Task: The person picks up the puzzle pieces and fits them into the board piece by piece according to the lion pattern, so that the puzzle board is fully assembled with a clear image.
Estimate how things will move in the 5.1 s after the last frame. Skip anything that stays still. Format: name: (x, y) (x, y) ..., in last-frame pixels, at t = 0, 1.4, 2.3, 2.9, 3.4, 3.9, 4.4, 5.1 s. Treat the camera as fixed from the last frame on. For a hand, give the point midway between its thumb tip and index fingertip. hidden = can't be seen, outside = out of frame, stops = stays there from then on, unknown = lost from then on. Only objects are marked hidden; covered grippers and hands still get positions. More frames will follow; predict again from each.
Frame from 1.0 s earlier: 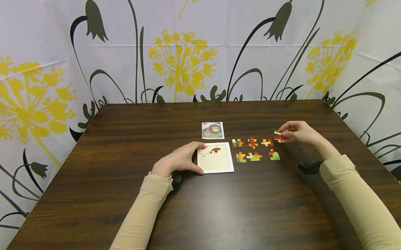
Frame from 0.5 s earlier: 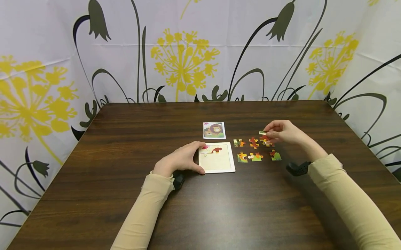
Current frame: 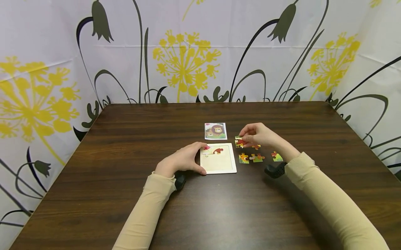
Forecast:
corner puzzle piece with dark green leaves and brown mane: (240, 141) (225, 149) stops
right hand: (233, 138) (217, 146) (216, 146) (216, 146) (216, 147) (217, 148) (217, 149) (221, 143)

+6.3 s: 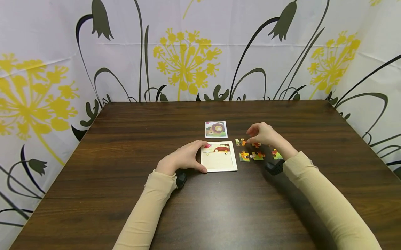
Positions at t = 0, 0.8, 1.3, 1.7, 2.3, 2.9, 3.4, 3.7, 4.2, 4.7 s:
right hand: (239, 137) (234, 139) (234, 140) (234, 140) (235, 141) (234, 142) (232, 143) (232, 142) (232, 140) (229, 138)

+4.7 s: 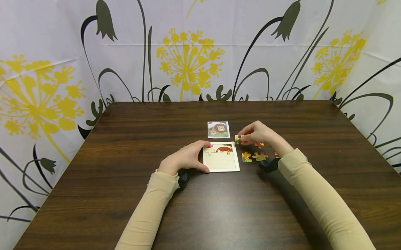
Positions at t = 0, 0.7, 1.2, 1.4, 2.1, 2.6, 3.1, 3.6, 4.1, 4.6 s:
cream, green and orange edge puzzle piece: (239, 140) (234, 145) (221, 152) (216, 154) (212, 156) stops
right hand: (231, 138) (226, 142) (214, 148) (209, 150) (204, 153) stops

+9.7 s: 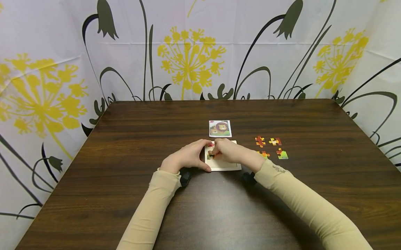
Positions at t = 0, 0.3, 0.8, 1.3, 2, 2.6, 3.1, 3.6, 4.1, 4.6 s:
right hand: (206, 158) (206, 158) (206, 156) (210, 150) (227, 139) (240, 138) (250, 137) stops

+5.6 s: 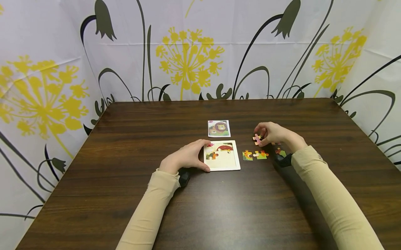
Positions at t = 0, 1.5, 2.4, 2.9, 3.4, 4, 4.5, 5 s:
red and orange center puzzle piece: (257, 140) (259, 139) (237, 144) (225, 150) (220, 156) stops
right hand: (248, 139) (248, 134) (227, 138) (216, 145) (213, 150) stops

